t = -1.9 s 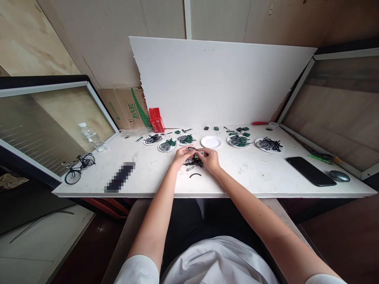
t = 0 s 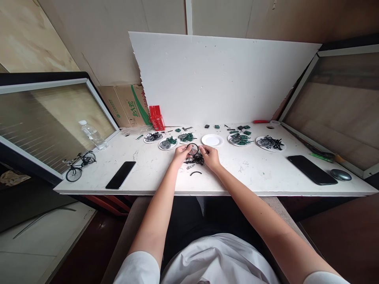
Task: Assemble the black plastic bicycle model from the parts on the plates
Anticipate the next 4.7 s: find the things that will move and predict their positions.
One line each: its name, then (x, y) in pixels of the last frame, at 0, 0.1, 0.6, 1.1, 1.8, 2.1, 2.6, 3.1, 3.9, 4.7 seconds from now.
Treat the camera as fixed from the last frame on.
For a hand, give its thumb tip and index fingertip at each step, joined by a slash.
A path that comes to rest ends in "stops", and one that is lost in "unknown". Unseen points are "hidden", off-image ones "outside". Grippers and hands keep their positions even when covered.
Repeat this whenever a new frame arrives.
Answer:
black spoked model wheel: (192, 149) (192, 149) (189, 149) (187, 150) (185, 148) (187, 151) (188, 152) hidden hidden hidden
black spoked model wheel: hidden hidden hidden hidden hidden hidden hidden (199, 155) (200, 154) (204, 148)
left hand: (193, 145)/(193, 146) (192, 144)/(191, 146) (196, 148)/(193, 148) (196, 150)/(192, 148) (194, 146)/(191, 146) (186, 139)/(191, 147) (188, 141)/(193, 147) unknown
right hand: (199, 146)/(197, 150) (198, 147)/(197, 150) (194, 152)/(196, 153) (193, 153)/(195, 155) (194, 152)/(196, 155) (194, 152)/(196, 155) (193, 153)/(195, 156) (205, 147)/(204, 148) (200, 152)/(206, 151) (205, 144)/(207, 150)

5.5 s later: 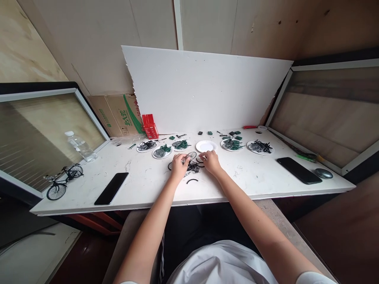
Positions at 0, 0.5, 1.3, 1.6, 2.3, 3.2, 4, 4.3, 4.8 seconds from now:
black spoked model wheel: (191, 158) (190, 159) (191, 151) (192, 150) (188, 150) (189, 154) stops
curved black plastic strip: (200, 161) (200, 161) (199, 151) (200, 151) (198, 150) (197, 150) (194, 148) stops
right hand: (202, 157)/(199, 157) (203, 161)/(199, 163) (201, 152)/(200, 155) (202, 152)/(201, 155) (203, 152)/(202, 156) (200, 146)/(199, 151) (198, 147)/(195, 150) stops

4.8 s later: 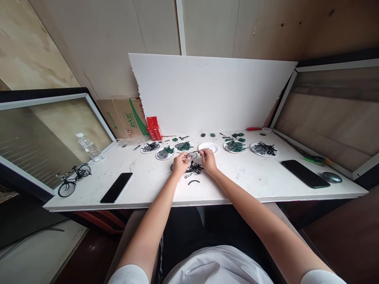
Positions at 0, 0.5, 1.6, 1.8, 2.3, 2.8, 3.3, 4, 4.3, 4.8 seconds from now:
right hand: (200, 151)/(199, 154) (201, 152)/(199, 154) (199, 153)/(198, 156) (199, 153)/(197, 156) (198, 154)/(197, 156) (198, 154)/(197, 156) (198, 155)/(196, 157) (193, 156)/(194, 157) stops

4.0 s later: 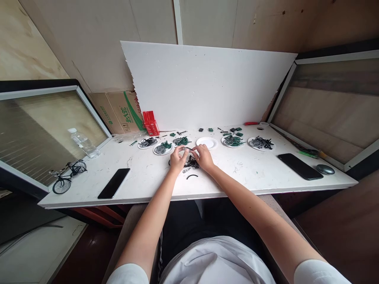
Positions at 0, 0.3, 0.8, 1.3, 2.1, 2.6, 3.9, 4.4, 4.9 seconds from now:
curved black plastic strip: (192, 175) (192, 175) (192, 175) (192, 175) (192, 175) (192, 175) (194, 172) (201, 155) (198, 148)
right hand: (191, 151)/(192, 152) (191, 152)/(190, 153) (191, 153)/(190, 154) (192, 153)/(191, 153) (192, 153)/(190, 153) (192, 154)/(190, 155) (194, 167)/(191, 171) (200, 153)/(201, 158) (200, 146)/(200, 151)

